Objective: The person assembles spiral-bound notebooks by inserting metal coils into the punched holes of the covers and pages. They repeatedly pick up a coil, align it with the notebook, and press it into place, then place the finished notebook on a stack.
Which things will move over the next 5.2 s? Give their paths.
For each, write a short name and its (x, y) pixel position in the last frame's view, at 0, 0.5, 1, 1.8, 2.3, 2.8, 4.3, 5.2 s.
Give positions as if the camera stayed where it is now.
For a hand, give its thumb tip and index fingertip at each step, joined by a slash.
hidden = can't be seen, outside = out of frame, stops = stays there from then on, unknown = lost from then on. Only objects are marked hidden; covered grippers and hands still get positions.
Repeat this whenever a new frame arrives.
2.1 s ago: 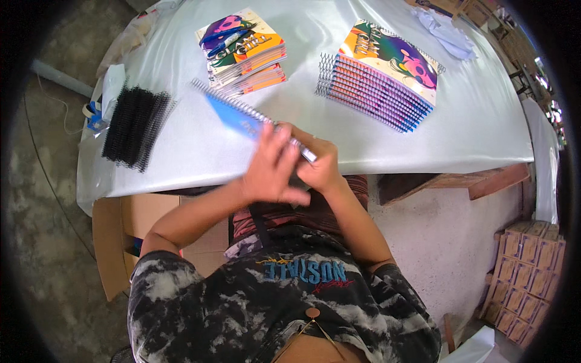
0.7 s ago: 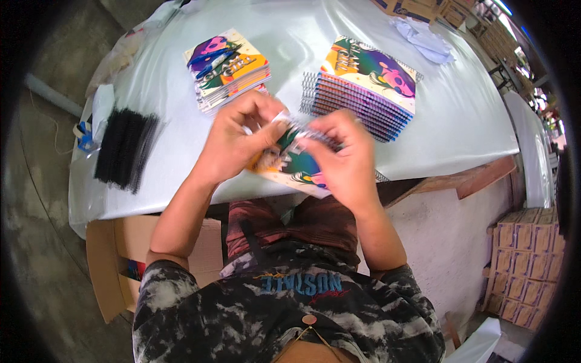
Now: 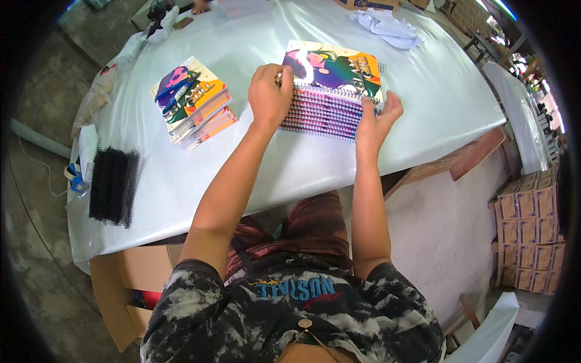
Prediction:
colorful illustrated notebook: (186, 89) (186, 89) (157, 62) (236, 167) (238, 165) (243, 153) (246, 166) (242, 169)
black spiral coil: hidden hidden hidden hidden hidden (128, 178) (184, 154) (171, 156)
left hand: (288, 71)/(283, 71) (244, 74)/(236, 66) (148, 68)/(156, 53) (216, 180)/(216, 171) (134, 199)/(126, 195) (119, 175)/(121, 164) (194, 159)/(193, 142) (187, 148)/(188, 138)
right hand: (369, 99)/(383, 97) (372, 114)/(384, 104) (311, 132)/(324, 104) (274, 173)/(273, 165) (280, 163)/(275, 148) (289, 156)/(284, 139) (287, 165)/(279, 151) (280, 172)/(273, 161)

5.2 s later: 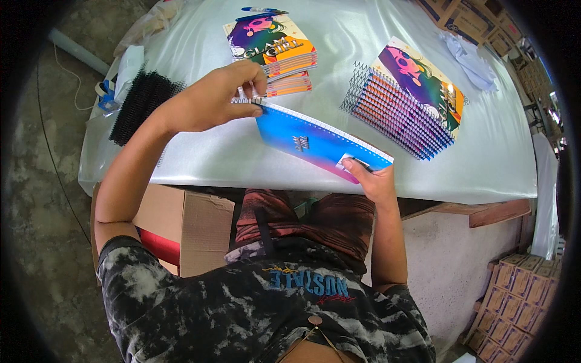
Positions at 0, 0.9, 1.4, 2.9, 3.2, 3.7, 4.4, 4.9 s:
colorful illustrated notebook: (318, 143) (291, 173) (298, 178) (298, 165) (294, 155) (288, 164) (323, 168) (343, 171)
black spiral coil: (238, 100) (214, 122) (216, 128) (253, 128) (260, 126) (243, 127) (359, 139) (376, 154)
left hand: (262, 97)/(264, 87) (255, 138)/(205, 78) (271, 211)/(249, 148) (294, 231)/(302, 183) (295, 244)/(314, 200) (323, 217)/(325, 150) (316, 126)/(321, 113) (341, 142)/(347, 130)
right hand: (346, 160)/(344, 146) (316, 186)/(317, 163) (313, 197)/(313, 175) (315, 179)/(314, 152) (311, 175)/(306, 151) (298, 182)/(294, 153) (335, 139)/(340, 141) (355, 151)/(370, 141)

